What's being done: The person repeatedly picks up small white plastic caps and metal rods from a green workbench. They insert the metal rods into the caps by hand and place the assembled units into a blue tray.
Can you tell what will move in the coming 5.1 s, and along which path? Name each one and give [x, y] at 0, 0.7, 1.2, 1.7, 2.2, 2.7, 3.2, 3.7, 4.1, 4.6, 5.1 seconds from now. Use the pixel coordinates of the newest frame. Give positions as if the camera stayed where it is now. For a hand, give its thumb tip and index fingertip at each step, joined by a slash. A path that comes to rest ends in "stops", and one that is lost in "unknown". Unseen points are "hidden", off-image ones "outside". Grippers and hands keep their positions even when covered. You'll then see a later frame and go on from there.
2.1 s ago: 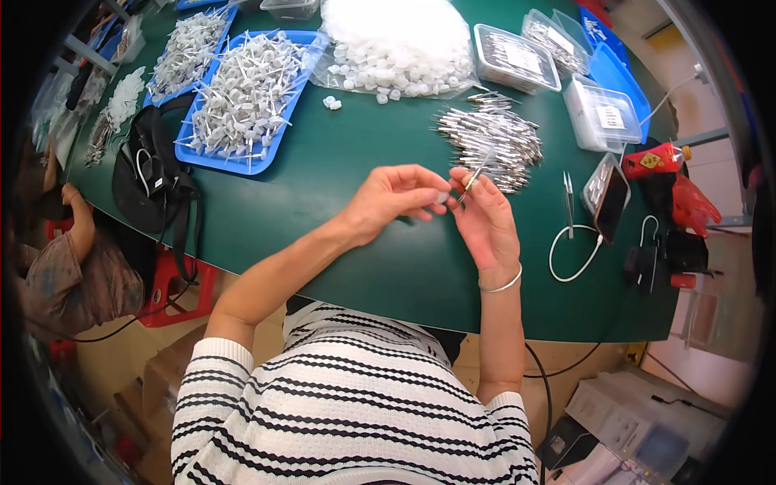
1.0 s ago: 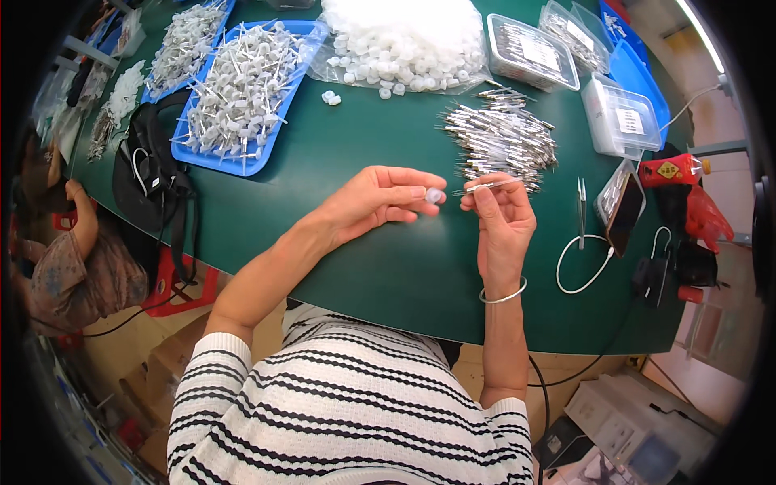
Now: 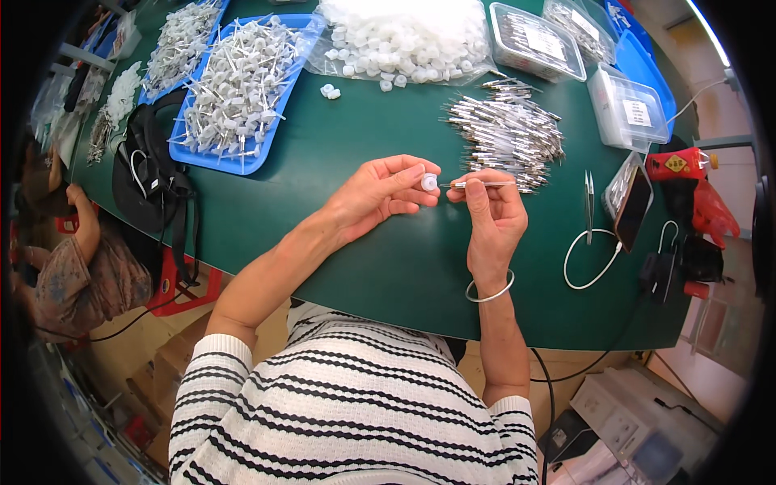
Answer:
thin metal rod: [478, 184] [475, 188] [469, 189] [466, 189] [465, 190] stops
left hand: [419, 166]/[434, 172] [421, 168]/[436, 178] [422, 169]/[436, 183] [423, 169]/[435, 184] stops
right hand: [471, 182]/[470, 178] [454, 186]/[458, 183] [450, 189]/[455, 184] [447, 189]/[453, 184] [446, 189]/[451, 185] [449, 189]/[453, 185] [449, 189]/[456, 184] [449, 189]/[456, 186] stops

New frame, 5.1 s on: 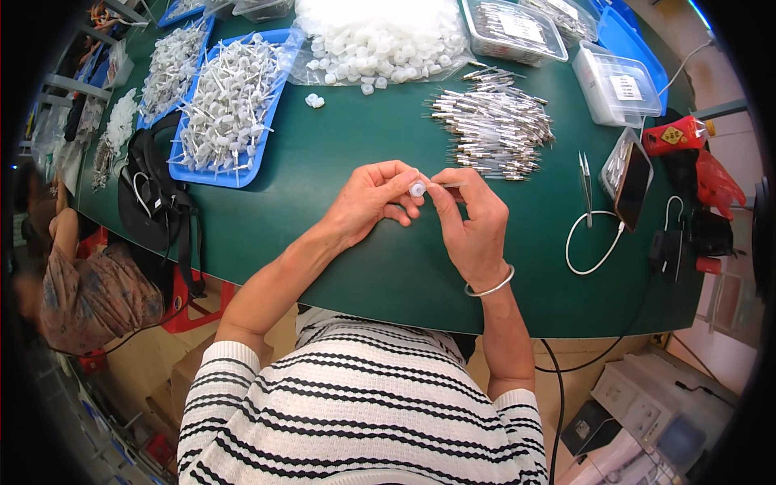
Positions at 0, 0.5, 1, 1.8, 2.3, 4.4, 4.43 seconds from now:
left hand: [413, 170]/[423, 186] [415, 170]/[421, 185] [414, 169]/[420, 185] [414, 169]/[421, 184] [413, 169]/[419, 187] [409, 188]/[414, 177] [409, 188]/[415, 178]

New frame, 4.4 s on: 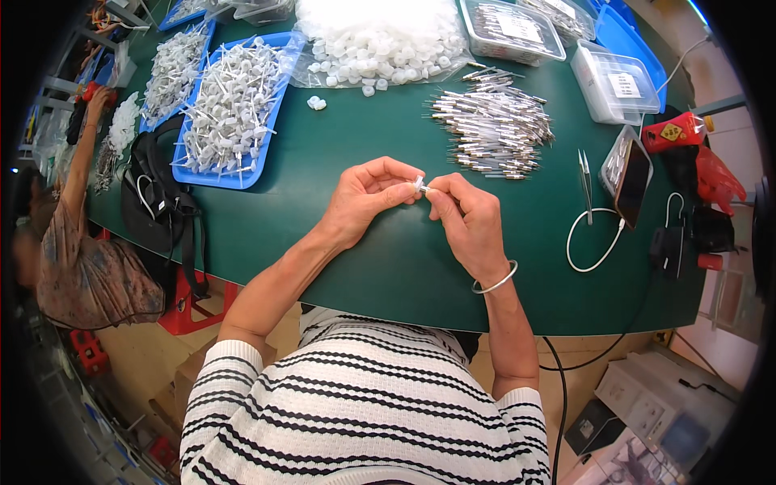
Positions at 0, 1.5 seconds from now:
small white plastic cap: [418, 184] [419, 204]
left hand: [410, 188]/[415, 178] [408, 201]/[410, 194]
right hand: [431, 192]/[434, 197] [428, 201]/[418, 209]

